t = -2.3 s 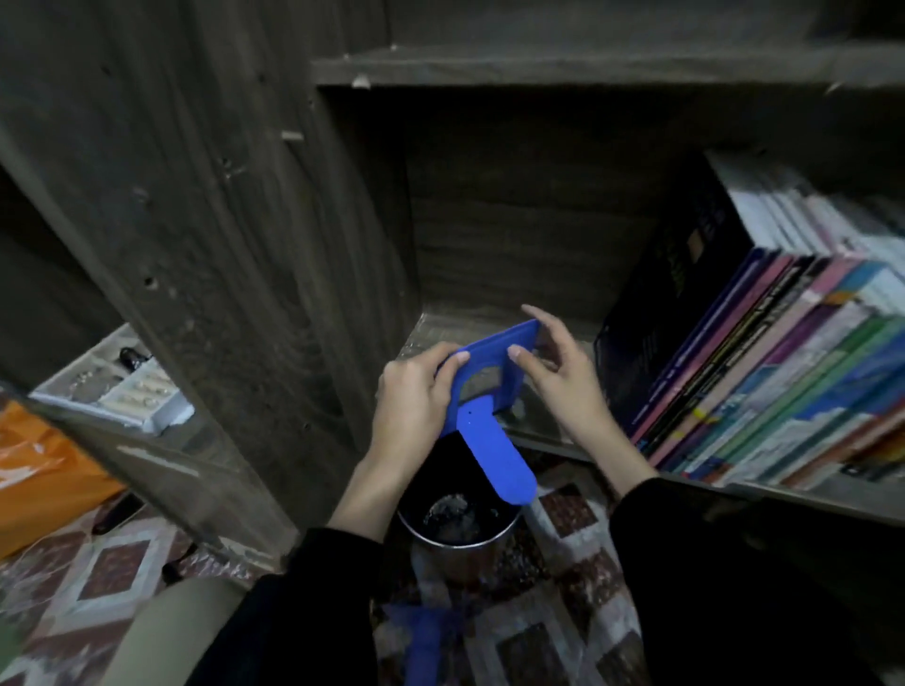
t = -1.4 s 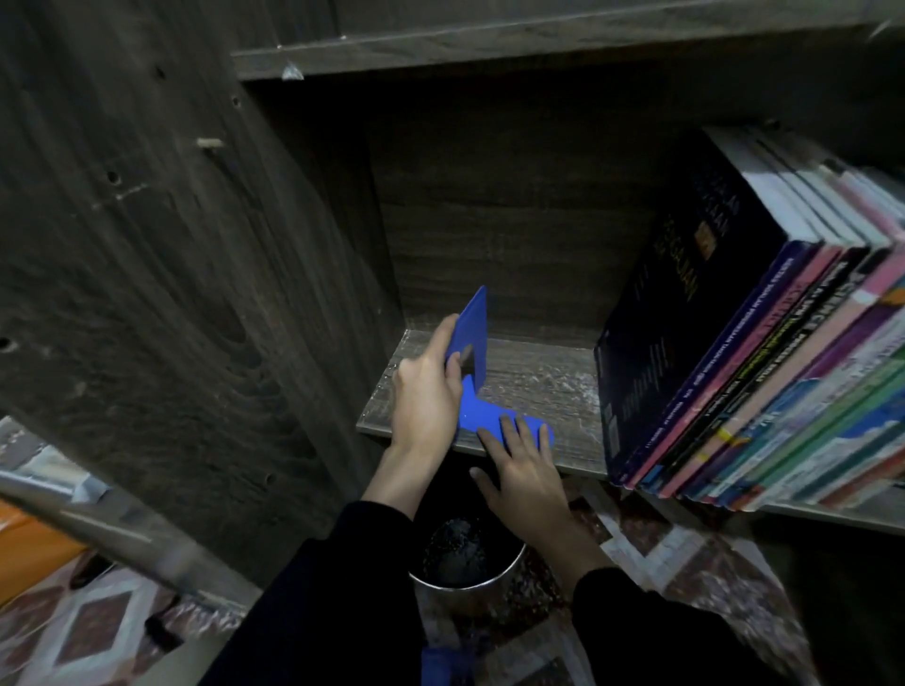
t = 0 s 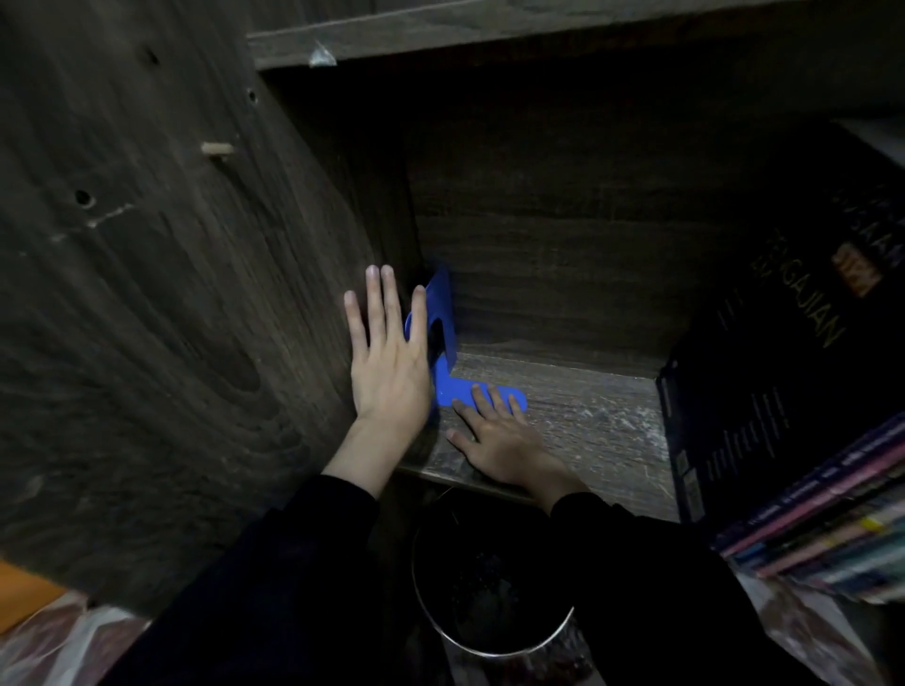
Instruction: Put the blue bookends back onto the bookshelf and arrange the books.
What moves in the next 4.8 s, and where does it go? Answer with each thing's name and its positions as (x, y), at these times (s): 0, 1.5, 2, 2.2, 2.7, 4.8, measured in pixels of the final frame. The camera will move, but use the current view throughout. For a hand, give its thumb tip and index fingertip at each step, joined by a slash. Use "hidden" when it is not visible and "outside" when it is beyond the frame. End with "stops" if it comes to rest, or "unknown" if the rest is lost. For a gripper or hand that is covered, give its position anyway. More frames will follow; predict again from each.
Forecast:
blue metal bookend: (444, 354) (529, 405) stops
bunch of tall purple and pink workbooks: (799, 368) (755, 356) (776, 351) (764, 342) (671, 321) (434, 302)
left hand: (423, 341)/(410, 271) outside outside outside outside/(801, 149) (444, 295)/(324, 213)
right hand: (448, 428)/(454, 393) outside (801, 419)/outside (770, 425)/outside (637, 476)/(821, 339) (491, 305)/(483, 317)

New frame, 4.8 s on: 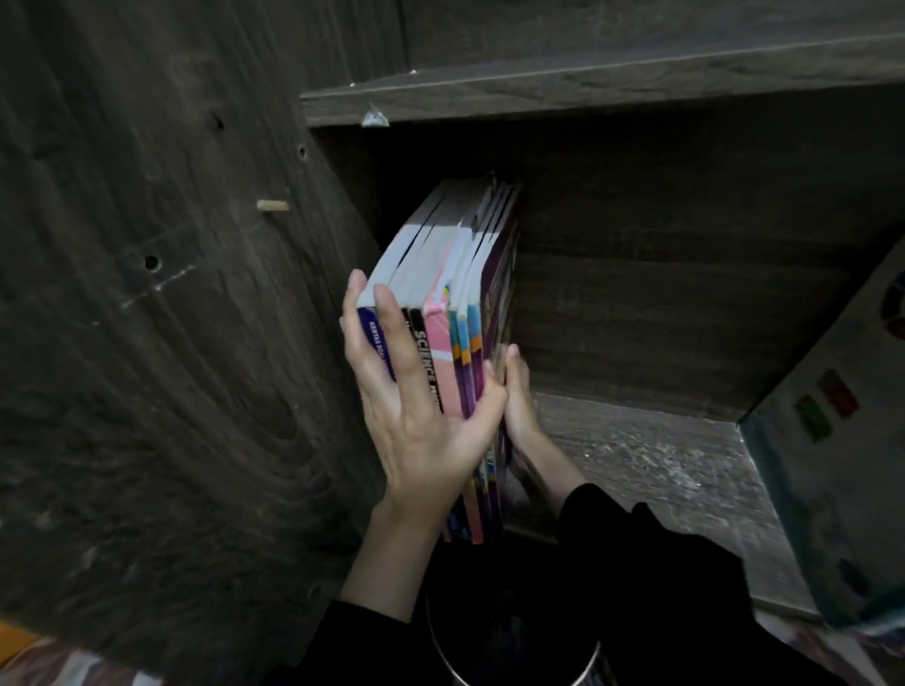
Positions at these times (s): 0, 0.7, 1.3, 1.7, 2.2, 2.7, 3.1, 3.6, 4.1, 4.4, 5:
bunch of tall purple and pink workbooks: (450, 332) (429, 332) (424, 321) (423, 327) (445, 350) (442, 345) (443, 337) (440, 340) (421, 338) (407, 335) (392, 326)
bunch of white and green books: (841, 438) (841, 438) (841, 438) (841, 438) (841, 438) (841, 438) (825, 404) (764, 391) (555, 333) (514, 324) (491, 362)
left hand: (484, 343)/(376, 268) (479, 370)/(372, 326) (467, 399)/(422, 337) (457, 398)/(402, 340) (484, 401)/(435, 332) (479, 436)/(438, 330) (480, 437)/(438, 330) (472, 432)/(434, 330) (474, 422)/(429, 333) (463, 408)/(437, 339) (519, 441)/(410, 358)
right hand: (513, 341)/(500, 349) (497, 353)/(502, 345) (476, 341)/(492, 326) (473, 352)/(488, 331) (765, 387)/(779, 310) outside outside (898, 438)/outside (599, 379)/(634, 326) (516, 354)/(558, 324) (546, 401)/(552, 391)

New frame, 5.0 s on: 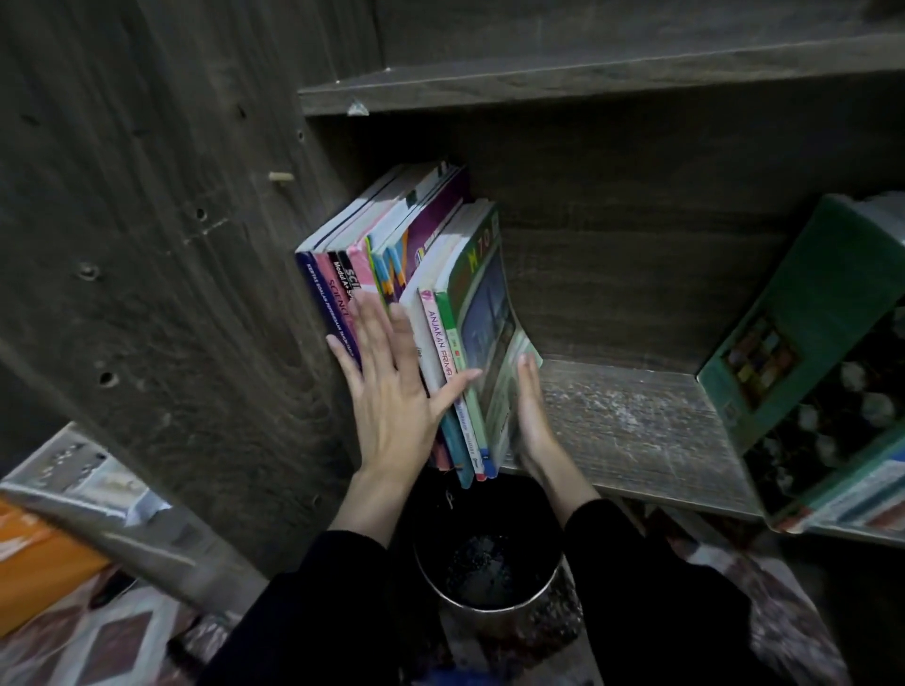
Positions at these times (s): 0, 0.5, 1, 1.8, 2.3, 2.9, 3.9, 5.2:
bunch of tall purple and pink workbooks: (375, 276) (371, 283) (376, 278) (372, 277) (385, 276) (392, 292) (384, 288) (366, 294)
bunch of white and green books: (467, 332) (461, 320) (465, 319) (475, 323) (489, 327) (477, 323) (476, 327) (468, 297)
left hand: (480, 370)/(389, 299) (482, 373)/(406, 302) (477, 365)/(409, 298) (452, 323)/(434, 266) (476, 332)/(456, 254) (462, 374)/(354, 353) (502, 362)/(435, 294) outside
right hand: (508, 351)/(516, 348) (487, 324)/(497, 326) (484, 320)/(494, 314) (483, 338)/(479, 325) (490, 359)/(505, 305) (441, 445)/(478, 320) (468, 431)/(482, 333) outside

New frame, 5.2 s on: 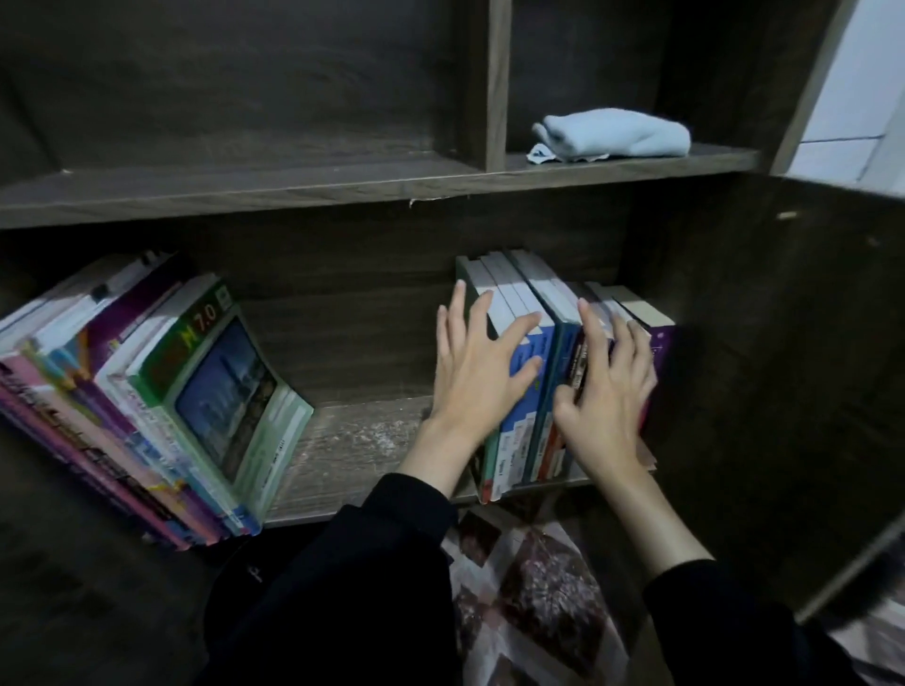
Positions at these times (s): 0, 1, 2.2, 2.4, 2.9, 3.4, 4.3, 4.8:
bunch of blue and green textbooks: (502, 368) (453, 365) (269, 378) (259, 384) (257, 385) (250, 380) (247, 388) (234, 387)
teal Pendidikan Islam book: (552, 375) (552, 375) (552, 375) (552, 375) (552, 375) (552, 375) (298, 441) (218, 395)
left hand: (537, 351)/(536, 310) (491, 349)/(479, 305) (257, 388)/(229, 337) (268, 431)/(200, 361) (274, 476)/(202, 392) (273, 474)/(215, 393) (254, 402)/(175, 336) (247, 406)/(180, 342)
right hand: (566, 386)/(587, 300) (448, 464)/(492, 388) (226, 511)/(296, 408) (250, 541)/(295, 422) (261, 515)/(286, 408) (275, 515)/(285, 409) (358, 439)/(318, 381) (292, 401)/(307, 363)

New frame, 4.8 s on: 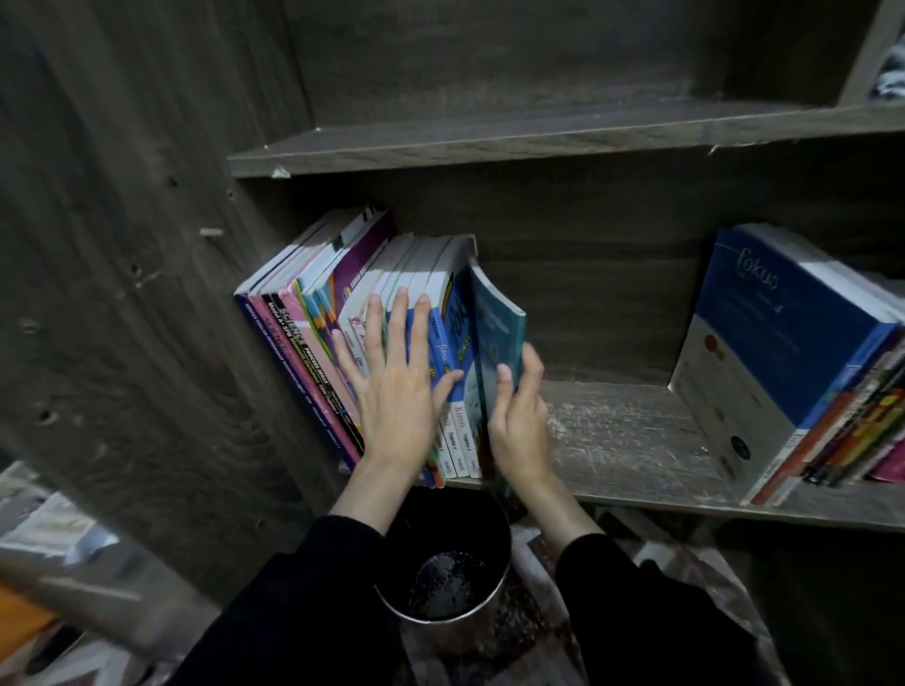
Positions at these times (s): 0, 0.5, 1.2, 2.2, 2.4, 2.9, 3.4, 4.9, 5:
bunch of blue and green textbooks: (441, 347) (430, 358) stops
teal Pendidikan Islam book: (495, 354) (476, 358) (466, 339) stops
bunch of blue and dark red books: (771, 361) (771, 361) (725, 384) (579, 426) (568, 426) (565, 426) (580, 417) (759, 338) (759, 338)
bunch of small paperback books: (865, 424) (865, 424) (865, 424) (865, 424) (865, 424) (865, 424) (782, 402) (852, 382) (834, 386)
left hand: (456, 367)/(412, 296) (430, 352)/(414, 297) (583, 358)/(540, 288) (544, 385)/(524, 369) (522, 425)/(509, 413) (519, 443)/(527, 466) (561, 361)/(571, 374) (893, 346)/(805, 261) outside/(883, 250)
right hand: (501, 368)/(516, 332) (455, 442)/(470, 386) (639, 379)/(669, 328) (612, 454)/(628, 410) (590, 477)/(638, 395) (585, 472)/(632, 392) (594, 468)/(638, 396) (754, 449)/(854, 383) (719, 457)/(826, 393)

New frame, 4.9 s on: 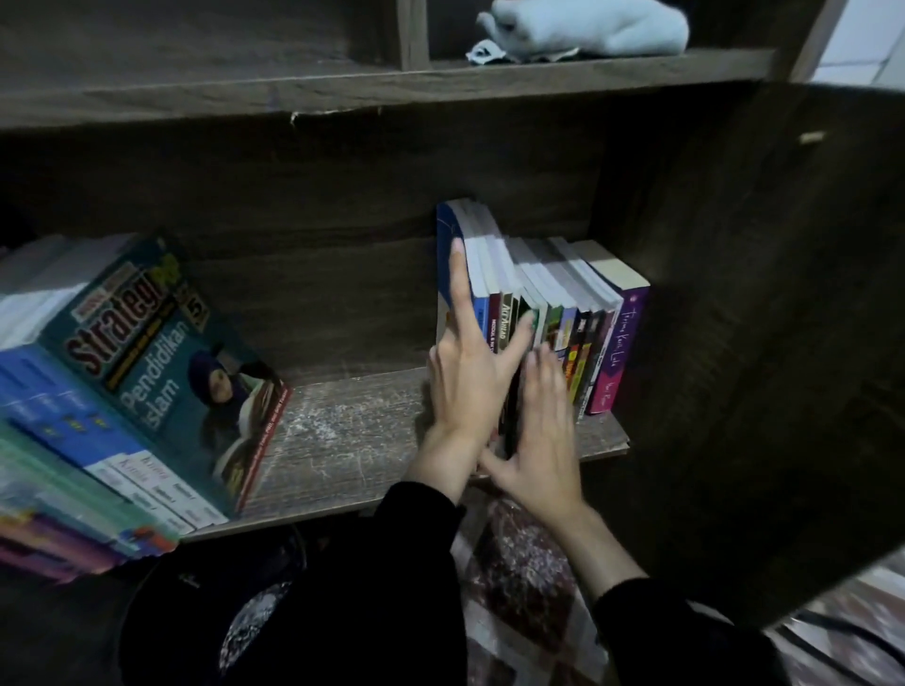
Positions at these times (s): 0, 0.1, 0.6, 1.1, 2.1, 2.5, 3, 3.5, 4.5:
bunch of blue and dark red books: (478, 311) (477, 311) (462, 312) (249, 345) (213, 381) (205, 376) (199, 380) stops
bunch of small paperback books: (577, 332) (569, 337) (569, 337) (569, 337) (569, 337) (569, 337) (491, 378) (484, 376) (552, 340)
left hand: (538, 311)/(448, 238) (558, 332)/(490, 223) (494, 312)/(489, 263) (262, 339)/(229, 293) (166, 353)/(119, 317) (173, 355)/(125, 315) (332, 406)/(311, 395) (374, 386)/(314, 404) (497, 321)/(482, 277)
right hand: (471, 423)/(533, 345) (454, 435)/(513, 360) (437, 429)/(480, 364) (240, 468)/(258, 399) (268, 364)/(290, 358) (255, 362)/(281, 360) (345, 418)/(361, 388) (397, 420)/(390, 389) (600, 308)/(624, 292)

